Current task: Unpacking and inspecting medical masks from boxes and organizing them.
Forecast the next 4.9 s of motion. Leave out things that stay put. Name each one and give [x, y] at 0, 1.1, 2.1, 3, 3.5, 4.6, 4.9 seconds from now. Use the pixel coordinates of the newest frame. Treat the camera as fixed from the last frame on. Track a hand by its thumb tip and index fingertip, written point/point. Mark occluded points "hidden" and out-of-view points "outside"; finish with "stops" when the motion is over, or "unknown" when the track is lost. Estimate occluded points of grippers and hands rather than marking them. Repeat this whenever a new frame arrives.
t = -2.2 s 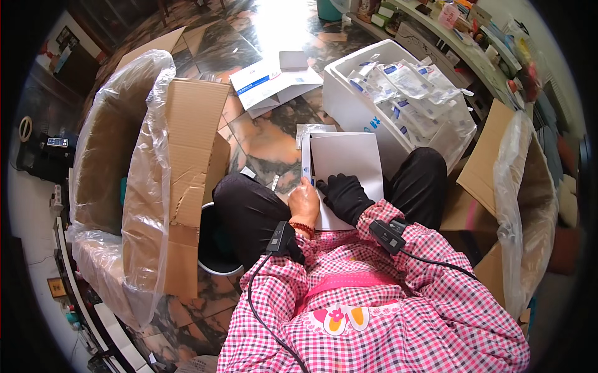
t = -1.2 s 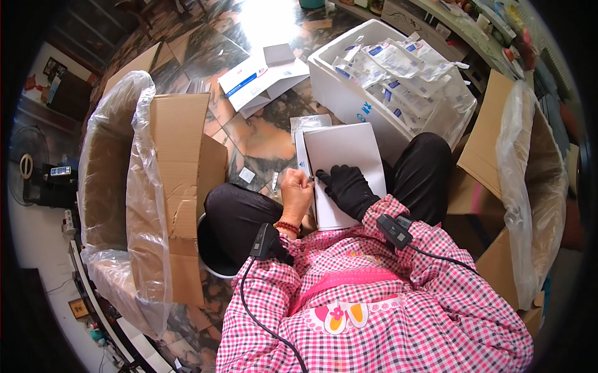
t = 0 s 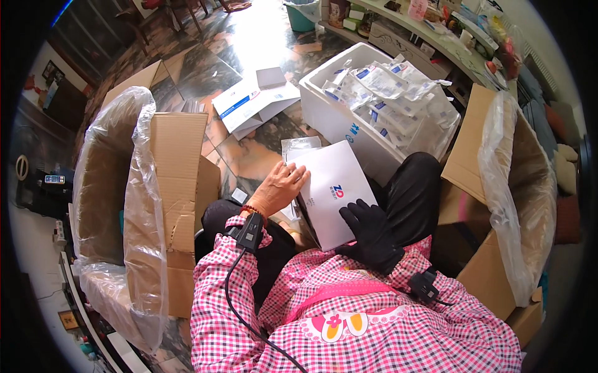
white cardboard mask box: [335, 196] [315, 178] [326, 185] [327, 180] [333, 182] [325, 186] [329, 182]
left hand: [296, 184]/[307, 170] [251, 127]/[249, 127] [259, 199]/[237, 178] [303, 172]/[306, 147] [306, 117]/[299, 120] [297, 139]/[291, 143] [277, 176]/[271, 174]
right hand: [340, 252]/[344, 213] [338, 187]/[342, 173] [305, 201]/[302, 177] [335, 205]/[339, 192] [340, 257]/[334, 243] [308, 235]/[303, 227] [332, 242]/[330, 210]

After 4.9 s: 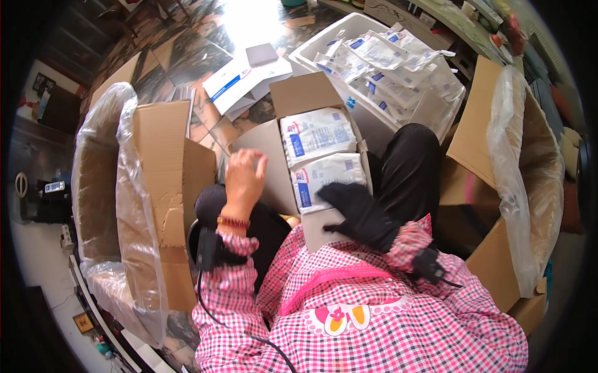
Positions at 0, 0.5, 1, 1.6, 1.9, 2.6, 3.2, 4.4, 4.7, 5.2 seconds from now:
plastic mask packets: [327, 181] [327, 181] [327, 181] [326, 182] [323, 183] [340, 171] [335, 206] [353, 202] [349, 201] [340, 200]
teal masks with white straps: hidden hidden hidden hidden hidden hidden [327, 210] [348, 201] [346, 202] [338, 200]
left hand: [265, 160]/[259, 158] [242, 231]/[241, 233] [288, 197]/[286, 187] [324, 232]/[301, 217] [321, 230]/[303, 231] [306, 179]/[301, 174] [309, 166]/[300, 178] [333, 196]/[332, 184] [336, 201]/[326, 184] [321, 190]/[310, 184]
right hand: [327, 228]/[323, 194] [391, 220]/[389, 208] [404, 173]/[408, 155] [331, 201]/[318, 182] [333, 183]/[327, 177] [317, 183]/[313, 161] [309, 185]/[312, 178] [338, 174]/[353, 169] [335, 172]/[352, 170] [326, 160]/[334, 146]

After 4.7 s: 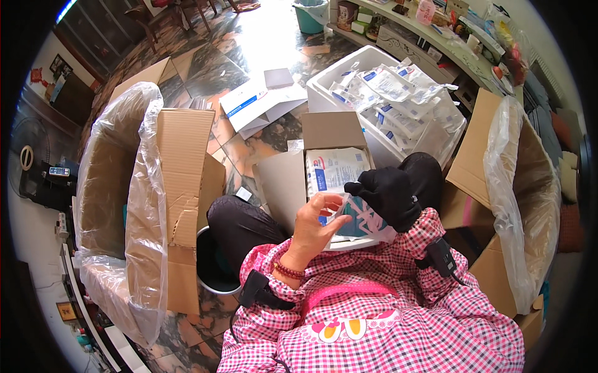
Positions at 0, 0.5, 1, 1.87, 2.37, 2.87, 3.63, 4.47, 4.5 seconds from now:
plastic mask packets: [361, 216] [351, 216] [346, 191] [358, 191] [365, 187] [359, 182] [411, 159] [363, 183] [363, 186]
teal masks with white straps: [357, 218] [349, 216] [338, 193] [338, 198] [335, 196] [331, 192] [299, 206] [319, 187] [321, 188]
left hand: [348, 217]/[340, 200] [334, 207]/[325, 201] [326, 199]/[314, 186] [329, 212]/[335, 201] [320, 209]/[328, 194] [328, 198]/[323, 192] [308, 214]/[300, 209] [303, 191]/[307, 187] [303, 191]/[307, 187]
right hand: [350, 189]/[365, 189] [343, 178]/[351, 166] [376, 175]/[371, 170] [395, 165]/[399, 163] [399, 165]/[403, 164] [384, 165]/[386, 161] [438, 147]/[435, 145] [386, 170]/[385, 162] [384, 173]/[385, 164]

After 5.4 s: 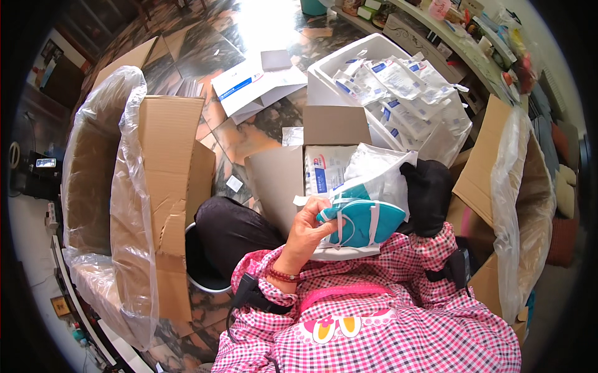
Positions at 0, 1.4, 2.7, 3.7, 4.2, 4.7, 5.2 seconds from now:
plastic mask packets: [383, 177] [396, 81] hidden hidden hidden hidden hidden
teal masks with white straps: [361, 220] [347, 220] stops
plastic mask packets: [327, 170] [327, 170] [344, 168] [355, 172] [359, 173] [360, 179] [357, 181]
left hand: [336, 219]/[333, 215] [320, 185]/[305, 165] [322, 174]/[317, 151] [329, 190]/[322, 186] [318, 186]/[318, 183] [320, 188]/[315, 179] [325, 191]/[319, 176]
right hand: [405, 168]/[409, 171] [389, 84]/[407, 61] [361, 135]/[362, 118] [340, 192]/[337, 165] [334, 190]/[329, 163] [339, 195]/[333, 175] [337, 193]/[331, 169]

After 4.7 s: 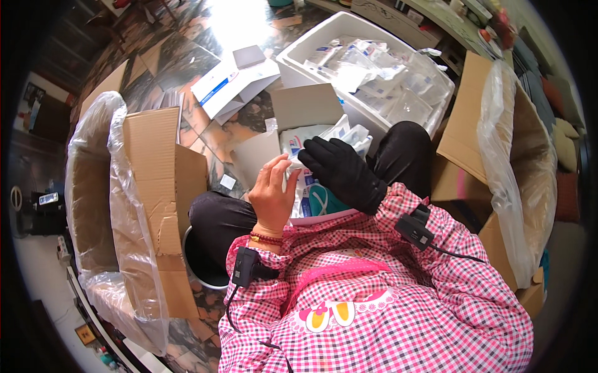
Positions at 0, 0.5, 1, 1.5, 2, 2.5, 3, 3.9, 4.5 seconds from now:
plastic mask packets: [329, 153] [329, 155] [335, 154] [335, 160] [332, 173] [319, 166] [316, 154] [348, 148] [326, 162]
left hand: [297, 170]/[288, 161] [302, 171]/[292, 158] [306, 156]/[301, 157] [299, 136]/[297, 148] [276, 153]/[266, 149] [325, 177]/[314, 163] [304, 164]/[303, 154] [306, 167]/[301, 155] [314, 175]/[306, 160]
right hand: [317, 173]/[305, 154] [315, 171]/[304, 149] [313, 163]/[315, 158] [311, 166]/[313, 163] [329, 160]/[328, 151] [320, 163]/[316, 157] [348, 134]/[348, 113] [378, 118]/[379, 115] [351, 133]/[349, 123]

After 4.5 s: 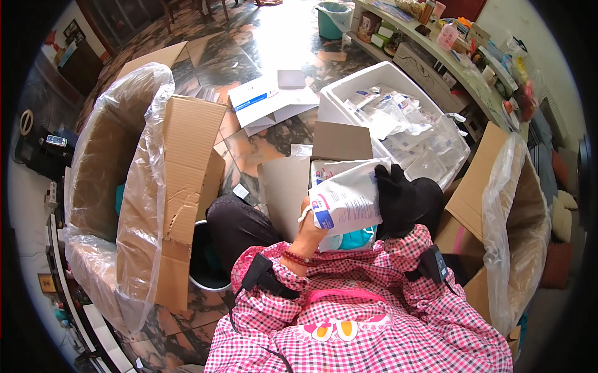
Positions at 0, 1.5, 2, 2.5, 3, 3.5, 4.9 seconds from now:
teal masks with white straps: [351, 238] [351, 238] [351, 238] [350, 222] [374, 174] [350, 170] [368, 165]
plastic mask packets: [349, 197] [387, 116] stops
teal masks with white straps: hidden [280, 184] [245, 193] [275, 197] [292, 186] [319, 194] [333, 198]
left hand: [338, 205]/[333, 191] [263, 193]/[265, 181] [239, 195]/[247, 182] [257, 198]/[265, 187] [282, 191]/[281, 182] [321, 197]/[316, 185] [318, 206]/[317, 200]
right hand: [379, 176]/[380, 168] [368, 205]/[377, 187] [378, 191]/[379, 179] [355, 222]/[356, 208] [368, 189]/[365, 179] [355, 198]/[352, 191] [379, 182]/[377, 178]

